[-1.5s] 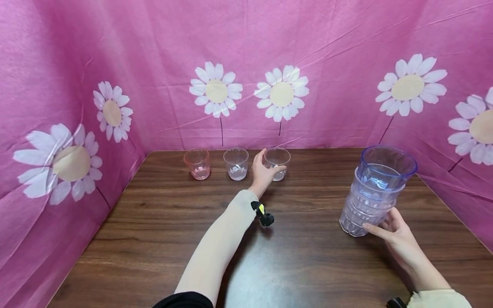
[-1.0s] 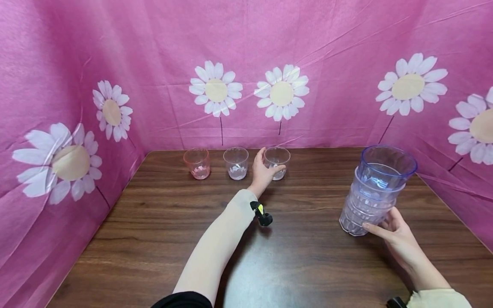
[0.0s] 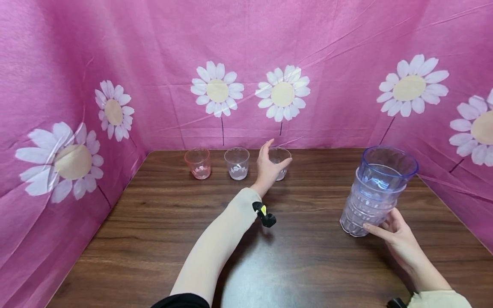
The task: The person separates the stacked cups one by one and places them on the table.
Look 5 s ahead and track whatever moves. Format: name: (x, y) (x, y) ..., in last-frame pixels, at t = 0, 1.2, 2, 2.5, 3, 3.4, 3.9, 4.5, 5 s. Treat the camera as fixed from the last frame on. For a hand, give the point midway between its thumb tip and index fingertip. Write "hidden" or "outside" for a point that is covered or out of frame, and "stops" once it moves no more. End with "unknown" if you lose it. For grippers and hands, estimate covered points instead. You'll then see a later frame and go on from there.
blue plastic cup: (386, 172) (386, 172) (386, 172) (386, 172) (386, 172) (386, 172) (387, 170) (388, 162) (377, 154)
left hand: (289, 148) (342, 148) (385, 155) (393, 157) (390, 162) (390, 164) (390, 162) (389, 154) (375, 148)

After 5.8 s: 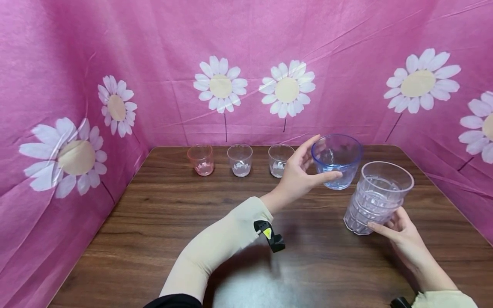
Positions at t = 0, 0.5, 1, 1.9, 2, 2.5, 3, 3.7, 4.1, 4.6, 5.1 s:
blue plastic cup: (337, 161) (317, 169) (292, 177) (254, 183) (250, 183) (230, 186) (211, 187) (198, 188) (194, 189) stops
left hand: (336, 154) (316, 162) (290, 171) (253, 179) (248, 180) (228, 183) (208, 184) (195, 184) (191, 187) stops

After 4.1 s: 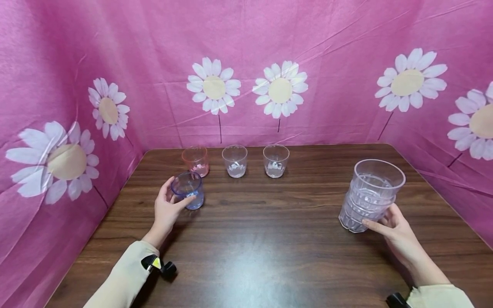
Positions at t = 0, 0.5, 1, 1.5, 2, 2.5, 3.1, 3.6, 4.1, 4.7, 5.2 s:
left hand: (185, 189) (184, 190) (183, 190) (179, 181) (188, 173) (209, 167) (238, 164) (263, 169) (282, 172) (306, 169) (329, 167)

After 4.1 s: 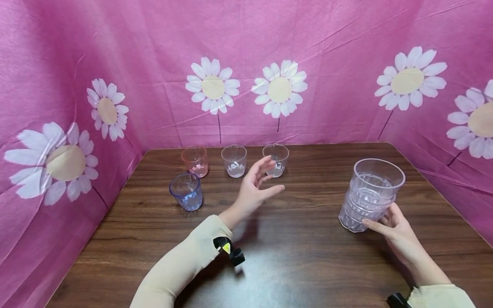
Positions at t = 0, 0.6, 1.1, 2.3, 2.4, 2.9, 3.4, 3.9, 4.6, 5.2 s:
clear faceted cup: (376, 182) (376, 182) (376, 182) (376, 182) (376, 182) (376, 182) (377, 183) (377, 182) (379, 175) (374, 169)
left hand: (282, 172) (305, 168) (328, 167) (377, 171) (378, 170) (383, 171) (385, 175) (385, 176) (387, 168) (380, 161)

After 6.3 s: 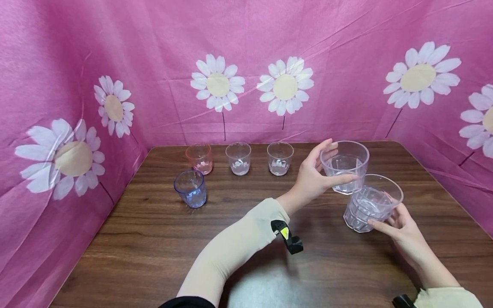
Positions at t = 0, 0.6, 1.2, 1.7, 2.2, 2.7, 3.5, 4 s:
clear faceted cup: (344, 167) (330, 170) (316, 175) (304, 178) (288, 180) (271, 181) (249, 180) (240, 181)
left hand: (350, 157) (335, 161) (320, 166) (308, 169) (292, 173) (275, 173) (252, 173) (243, 174)

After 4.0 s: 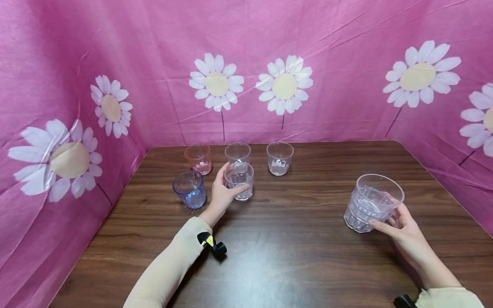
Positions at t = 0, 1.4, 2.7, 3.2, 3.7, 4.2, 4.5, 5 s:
left hand: (242, 175) (240, 169) (306, 153) (342, 157) (378, 177) (389, 185) (390, 189) (386, 190)

